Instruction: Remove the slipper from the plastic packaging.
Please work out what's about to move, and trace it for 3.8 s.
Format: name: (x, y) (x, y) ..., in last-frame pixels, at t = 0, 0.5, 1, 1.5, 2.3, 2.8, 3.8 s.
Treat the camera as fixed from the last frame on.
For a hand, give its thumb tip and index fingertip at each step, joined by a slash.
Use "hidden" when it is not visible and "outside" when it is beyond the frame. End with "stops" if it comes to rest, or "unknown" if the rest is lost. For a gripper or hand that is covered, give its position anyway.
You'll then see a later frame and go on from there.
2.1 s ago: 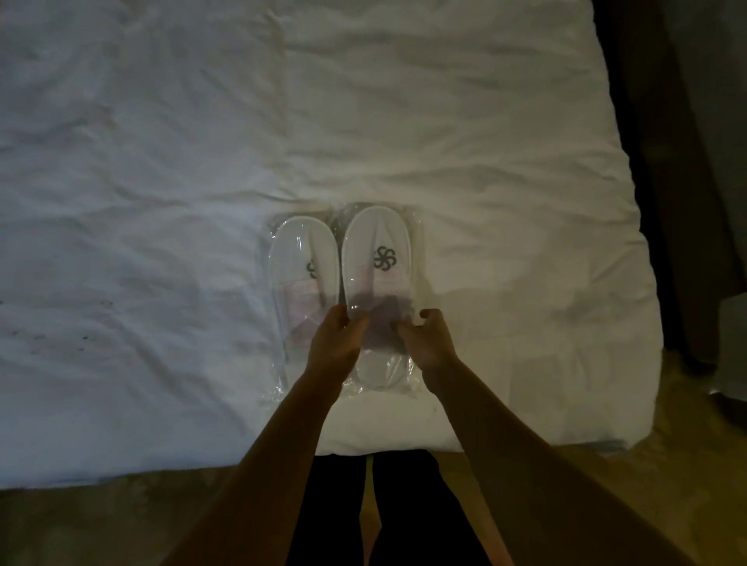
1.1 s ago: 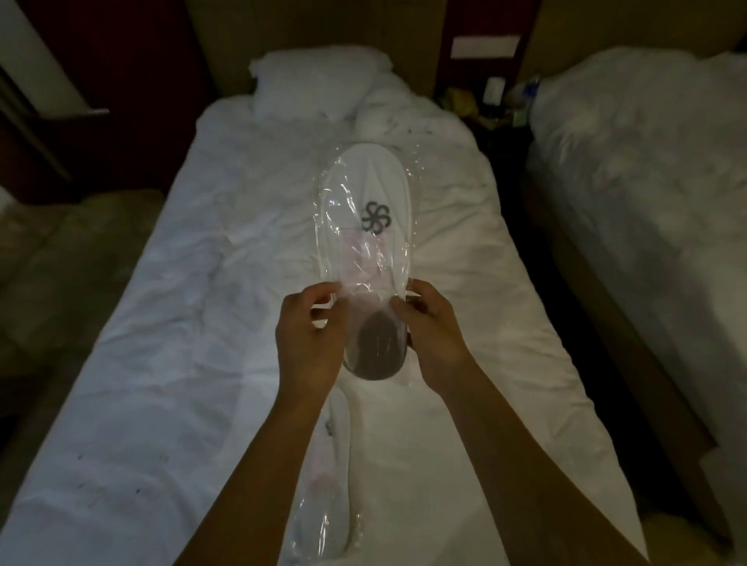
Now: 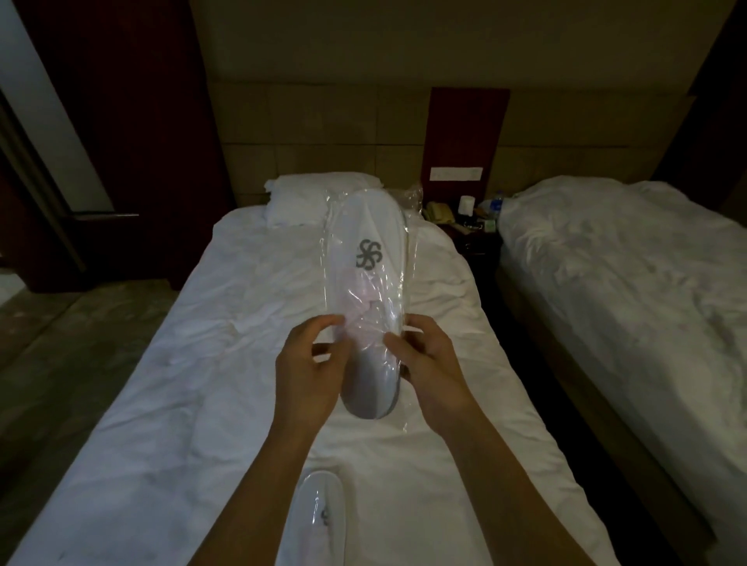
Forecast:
white slipper with flower logo: hidden (370, 253) (343, 277) (347, 279) (354, 276) (331, 282) (353, 335)
white slipper with flower logo: (368, 303) (338, 256) hidden hidden hidden hidden hidden
clear plastic slipper bag: (368, 303) (362, 259) (339, 280) (343, 278) (351, 277) (329, 290) (355, 343)
left hand: (346, 333)/(343, 315) (363, 337)/(362, 294) (339, 318)/(348, 306) (329, 312)/(334, 310) (342, 323)/(339, 309) (333, 318)/(329, 305) (359, 370)/(342, 360)
right hand: (385, 338)/(388, 321) (349, 321)/(367, 302) (359, 324)/(350, 315) (332, 396)/(331, 371) (348, 420)/(338, 405) (336, 429)/(343, 444) (368, 422)/(370, 406)

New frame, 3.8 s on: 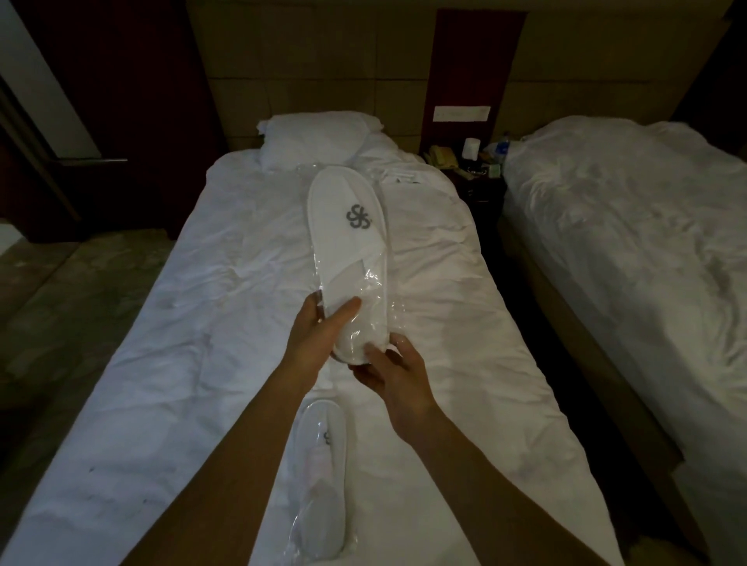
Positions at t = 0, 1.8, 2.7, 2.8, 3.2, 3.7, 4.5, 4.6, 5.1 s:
white slipper with flower logo: (350, 264) (428, 512) (414, 426) (414, 424) (420, 410) (396, 422) (436, 445) (450, 448) (515, 468)
white slipper with flower logo: hidden hidden hidden hidden hidden (364, 397) (386, 439) (392, 451) (443, 473)
clear plastic slipper bag: (351, 266) (331, 420) (374, 463) (376, 464) (383, 472) stops
left hand: (356, 297)/(340, 290) (332, 409)/(331, 402) (352, 486)/(350, 470) (356, 490)/(352, 476) (355, 424)/(358, 436) (379, 436)/(422, 439) (398, 475)/(399, 464) (408, 479)/(374, 461) (443, 506)/(423, 486)
right hand: (365, 345)/(367, 332) outside (442, 498)/(442, 489) (442, 493)/(440, 485) (443, 477)/(440, 470) (427, 483)/(419, 490) (444, 524)/(457, 519) (458, 523)/(467, 516) (528, 546)/(538, 543)

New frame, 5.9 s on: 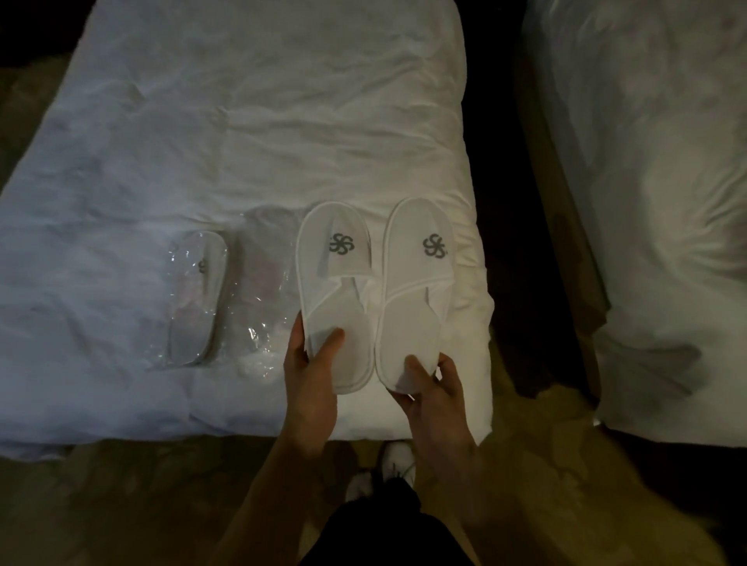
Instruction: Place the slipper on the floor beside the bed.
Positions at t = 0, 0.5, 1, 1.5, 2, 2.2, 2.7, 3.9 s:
white slipper with flower logo: (414, 294) (444, 297) (447, 342) (467, 371) (523, 383) (537, 356) (527, 365) (470, 387)
white slipper with flower logo: (335, 296) (388, 286) (408, 305) (452, 324) (529, 337) (563, 326) (556, 357) (504, 383)
left hand: (340, 330)/(319, 305) (398, 342)/(388, 320) (397, 368)/(392, 346) (419, 379)/(420, 347) (484, 350)/(478, 324) (535, 339)/(517, 324) (542, 399)/(526, 380) (470, 397)/(456, 381)
right hand: (406, 360)/(412, 352) (430, 362)/(436, 354) (473, 353)/(490, 350) (518, 332)/(518, 321) (590, 375)/(577, 358) (610, 390)/(597, 371) (558, 411)/(548, 395) (518, 411)/(520, 407)

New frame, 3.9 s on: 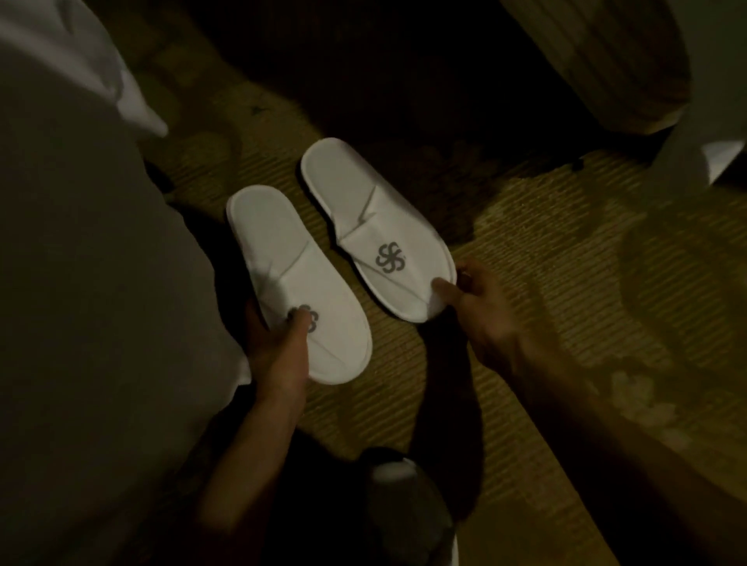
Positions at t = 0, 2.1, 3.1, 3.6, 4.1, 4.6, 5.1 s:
white slipper with flower logo: (300, 284) (241, 275) (251, 290) (234, 282) (228, 277) (232, 264) (227, 251)
white slipper with flower logo: (377, 230) (295, 243) (279, 236) (281, 235) (280, 234) (277, 231) (273, 226)
left hand: (304, 308)/(261, 289) (281, 325)/(211, 303) (282, 359)/(244, 312) (297, 359)/(267, 324) (239, 353)/(197, 333) (276, 336)/(232, 300) (265, 322)/(224, 291)
right hand: (434, 280)/(439, 267) (315, 291)/(342, 218) (307, 326)/(294, 257) (297, 325)/(291, 254) (298, 325)/(288, 253) (298, 315)/(286, 249) (290, 313)/(282, 245)

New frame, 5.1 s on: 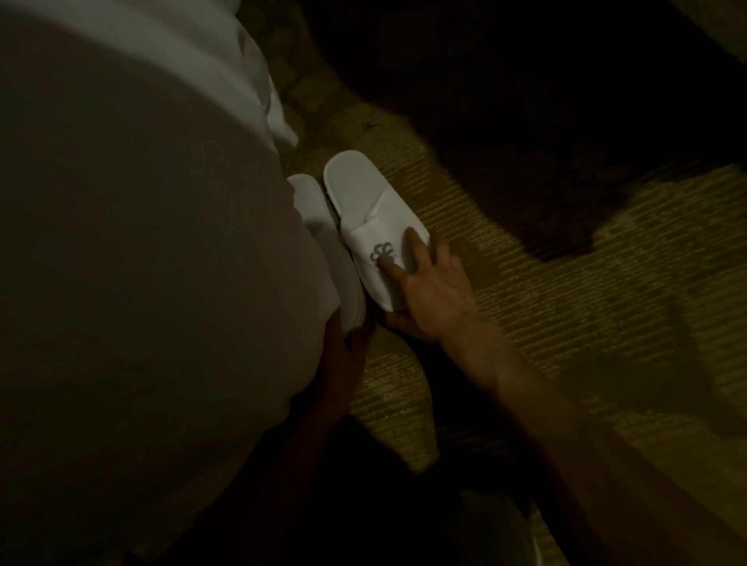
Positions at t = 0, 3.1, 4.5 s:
right hand: (383, 315)/(381, 249) (401, 293)/(389, 249) unknown

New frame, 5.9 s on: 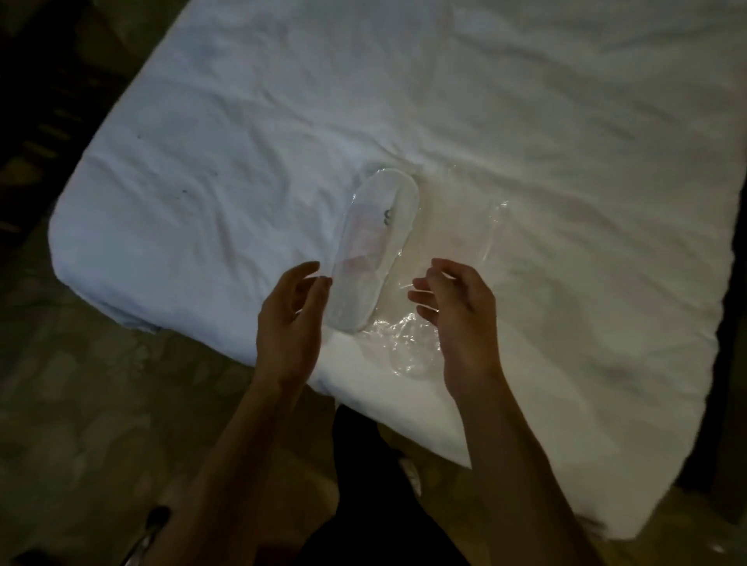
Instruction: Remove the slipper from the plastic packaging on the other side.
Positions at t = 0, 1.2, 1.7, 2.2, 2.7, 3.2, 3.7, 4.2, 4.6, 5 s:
plastic-wrapped pair of white slippers: (371, 250) (356, 238) (339, 78) outside outside hidden hidden hidden hidden outside
left hand: (324, 277)/(321, 262) (326, 229)/(329, 235) (252, 55)/(276, 51) outside unknown
right hand: (431, 273)/(427, 262) (364, 231)/(383, 235) (300, 87)/(312, 107) outside unknown

